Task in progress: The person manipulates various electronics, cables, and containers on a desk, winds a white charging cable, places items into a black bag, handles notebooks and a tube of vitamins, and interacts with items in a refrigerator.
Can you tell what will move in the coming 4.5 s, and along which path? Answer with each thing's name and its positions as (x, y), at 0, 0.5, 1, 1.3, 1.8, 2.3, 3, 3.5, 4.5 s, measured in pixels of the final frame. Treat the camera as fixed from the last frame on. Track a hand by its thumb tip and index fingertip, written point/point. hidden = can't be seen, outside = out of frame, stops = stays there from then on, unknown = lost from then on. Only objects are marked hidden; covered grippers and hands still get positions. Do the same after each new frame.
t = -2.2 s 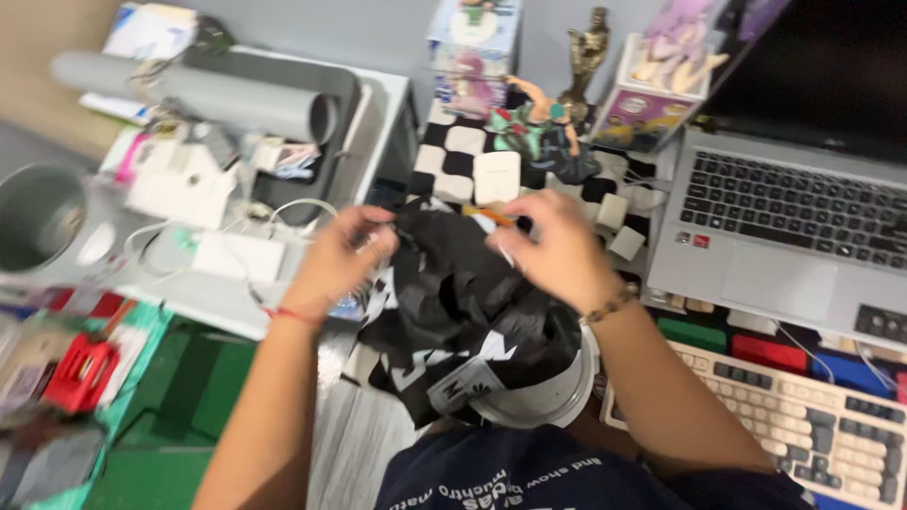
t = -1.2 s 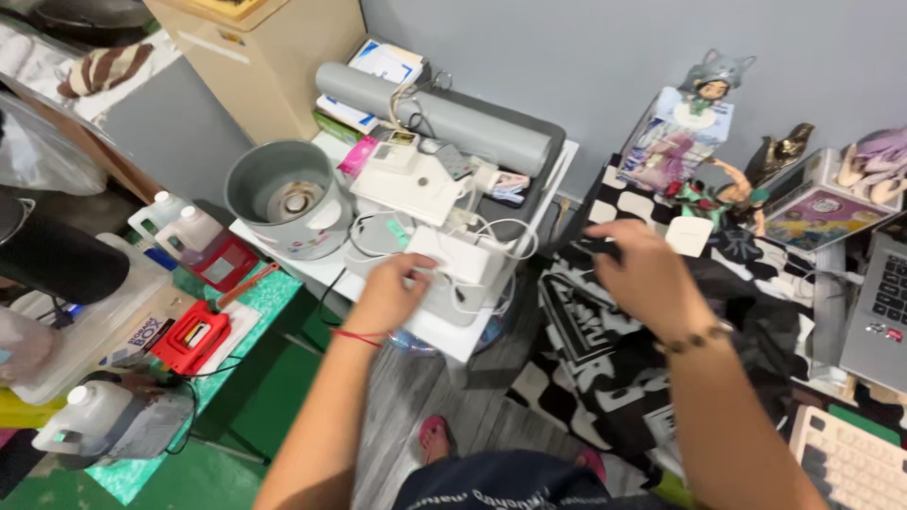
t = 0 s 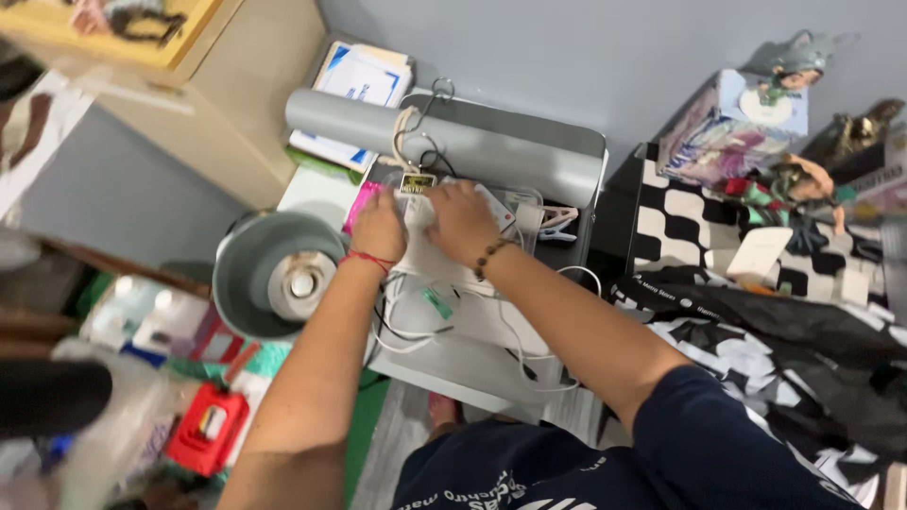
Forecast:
small white device with display: (419, 211) (507, 205) (714, 215) (684, 203) (691, 242) stops
small remote control: (495, 208) (495, 208) (495, 208) (495, 208) (480, 205) (487, 180) (552, 241) (525, 304) (520, 326)
small black and gold box: (417, 183) (437, 187) (435, 195) (417, 196) (416, 224) (405, 231) (570, 247) hidden hidden
left hand: (393, 218)/(389, 187) (451, 203)/(434, 175) (435, 209)/(432, 182) (426, 212)/(409, 175) (427, 240)/(406, 205) (424, 246)/(391, 212) (433, 264)/(423, 246) (452, 332)/(450, 293) (419, 316)/(402, 289)
right hand: (430, 234)/(427, 195) (510, 233)/(529, 193) (707, 239)/(738, 204) (677, 224)/(700, 213) (498, 216)/(502, 197) (485, 200)/(489, 181) (553, 221)/(553, 224) (518, 342)/(533, 305) (514, 356)/(529, 325)

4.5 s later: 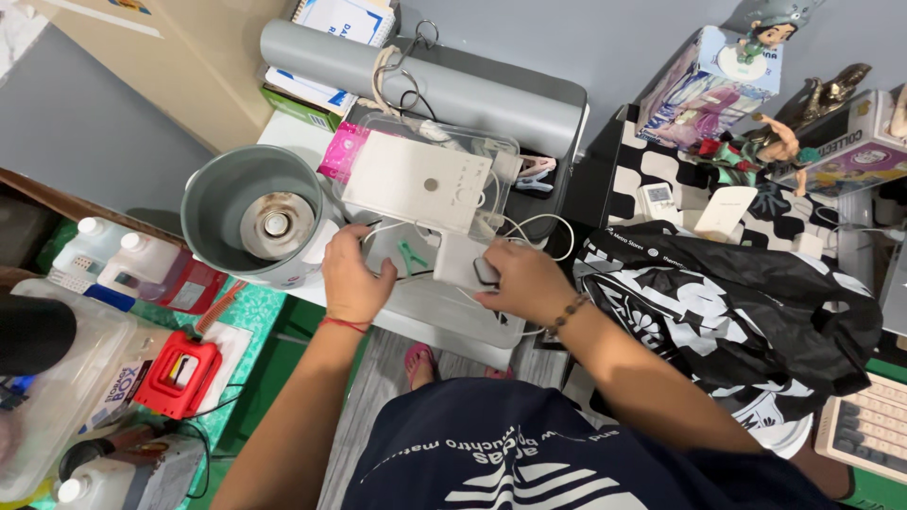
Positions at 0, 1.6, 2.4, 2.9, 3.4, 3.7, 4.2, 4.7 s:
small remote control: (486, 271) (470, 261) (479, 278) stops
white power bank: (462, 262) hidden hidden (340, 116) (426, 213) (443, 225) (578, 177) (791, 280)
white charging cable: hidden hidden (389, 53) (406, 124) (493, 131) (535, 139) outside outside
right hand: (479, 299)/(495, 269) (468, 280)/(490, 247) (470, 209)/(475, 205) (545, 135)/(524, 146) (512, 131)/(489, 142) (512, 145)/(510, 152) outside outside

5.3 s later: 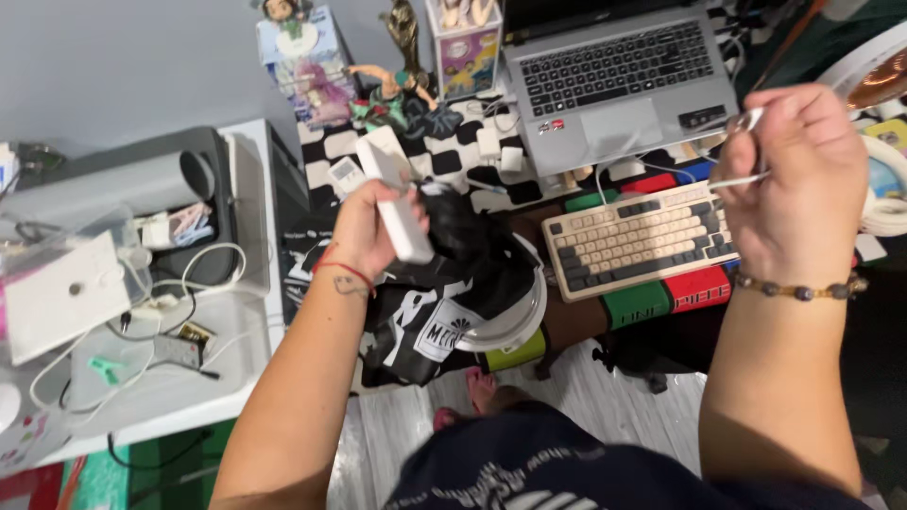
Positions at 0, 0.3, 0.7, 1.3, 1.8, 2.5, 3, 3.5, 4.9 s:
white power bank: (394, 198) (466, 122) (460, 180) (446, 160) stops
white charging cable: (723, 156) (693, 127) (723, 104) (721, 111) (624, 133) (477, 244) (377, 173) (341, 168) (358, 187)
left hand: (390, 183)/(407, 178) (457, 102)/(472, 113) (472, 178)/(455, 190) (465, 176)/(419, 168) (516, 96)/(520, 99) (410, 165)/(421, 175) (373, 173)/(355, 149) (283, 136)/(301, 131) (321, 112)/(334, 99)
right hand: (786, 96)/(763, 117) (760, 89)/(745, 107) (780, 73)/(748, 85) (763, 87)/(740, 102) (678, 90)/(669, 94) (499, 116)/(491, 116) (390, 163)/(386, 180) (381, 191)/(385, 210) (399, 210)/(396, 226)

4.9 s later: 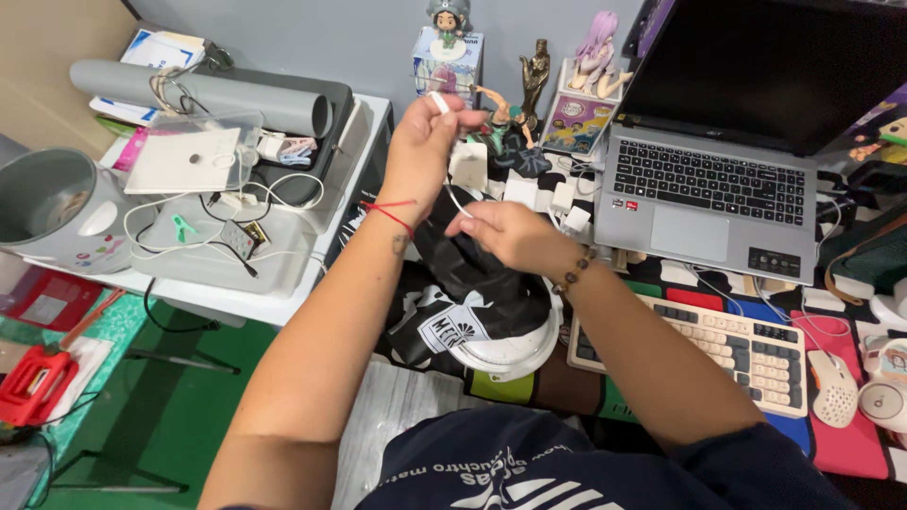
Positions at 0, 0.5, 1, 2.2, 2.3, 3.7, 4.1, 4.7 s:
white charging cable: (451, 184) (471, 137) (493, 212) (518, 214) (514, 212) (523, 226) (509, 250) (537, 235)
left hand: (453, 114)/(467, 109) (453, 116)/(474, 114) (492, 191)/(509, 206) (511, 188)/(523, 205) (507, 188)/(520, 203) (509, 215)/(504, 217) (508, 231)/(503, 240) (521, 217)/(517, 204)
right hand: (474, 220)/(465, 231) (483, 194)/(475, 206) (509, 175)/(500, 174) (526, 194)/(515, 192) (529, 195)/(515, 194) (516, 232)/(513, 211) (532, 240)/(534, 234) (548, 238)/(547, 231)

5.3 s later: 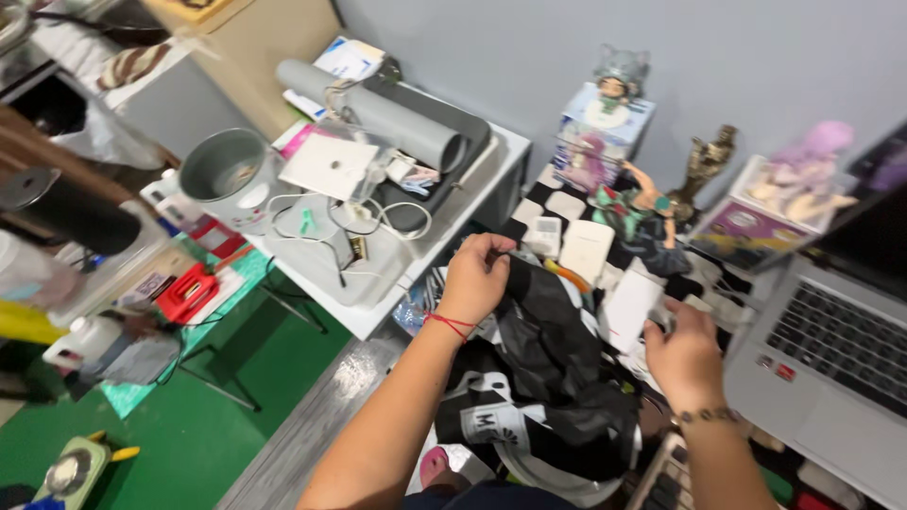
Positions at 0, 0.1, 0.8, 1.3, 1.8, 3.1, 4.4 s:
black and white printed bag: (546, 361) (546, 361) (546, 361) (546, 361) (546, 361) (532, 357) (521, 326)
white charging cable: (662, 320) (645, 313) hidden hidden hidden (614, 347) hidden
left hand: (504, 258)/(508, 246) (480, 251)/(484, 239) (320, 199)/(321, 189) (344, 171)/(343, 160) (360, 173)/(353, 164) (545, 369)/(551, 346) (456, 295)/(479, 285)
right hand: (647, 327)/(667, 309) (629, 312)/(644, 292) (362, 184)/(363, 174) (366, 178)/(373, 163) (359, 160)/(365, 155) (652, 331)/(650, 346) (546, 269)/(550, 258)

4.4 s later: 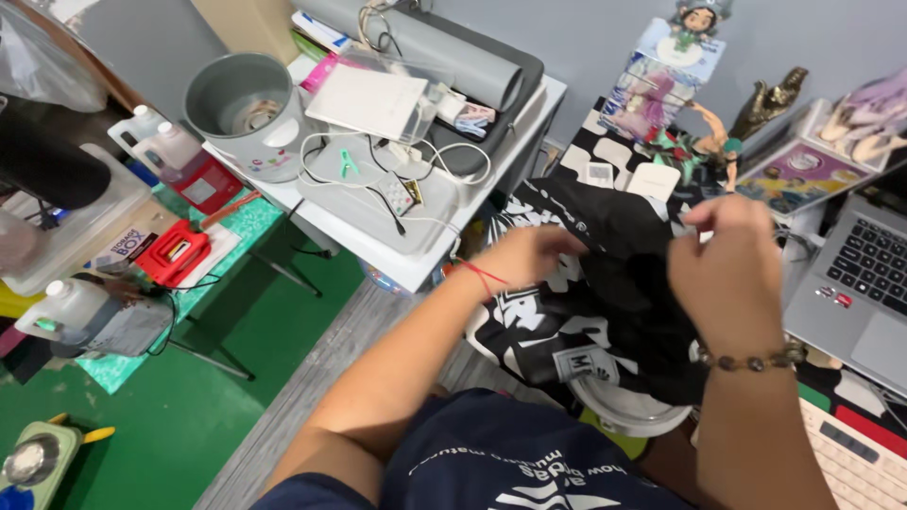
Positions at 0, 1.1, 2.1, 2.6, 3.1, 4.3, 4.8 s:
small remote control: (394, 193) (394, 193) (399, 191) (402, 190) (429, 193) (433, 193) (401, 166)
tangled white and black cables: (368, 173) (368, 173) (333, 170) (379, 184) (374, 181) (335, 105) outside
left hand: (544, 261)/(570, 249) (342, 197)/(343, 189) (300, 179)/(304, 172) (354, 195)/(356, 192) (350, 182)/(353, 173) (309, 63)/(310, 59) outside
right hand: (685, 233)/(689, 222) (437, 143)/(436, 153) (347, 132)/(357, 134) (401, 212)/(419, 190) (422, 211)/(447, 195) (425, 204)/(431, 187) (441, 191)/(440, 186)

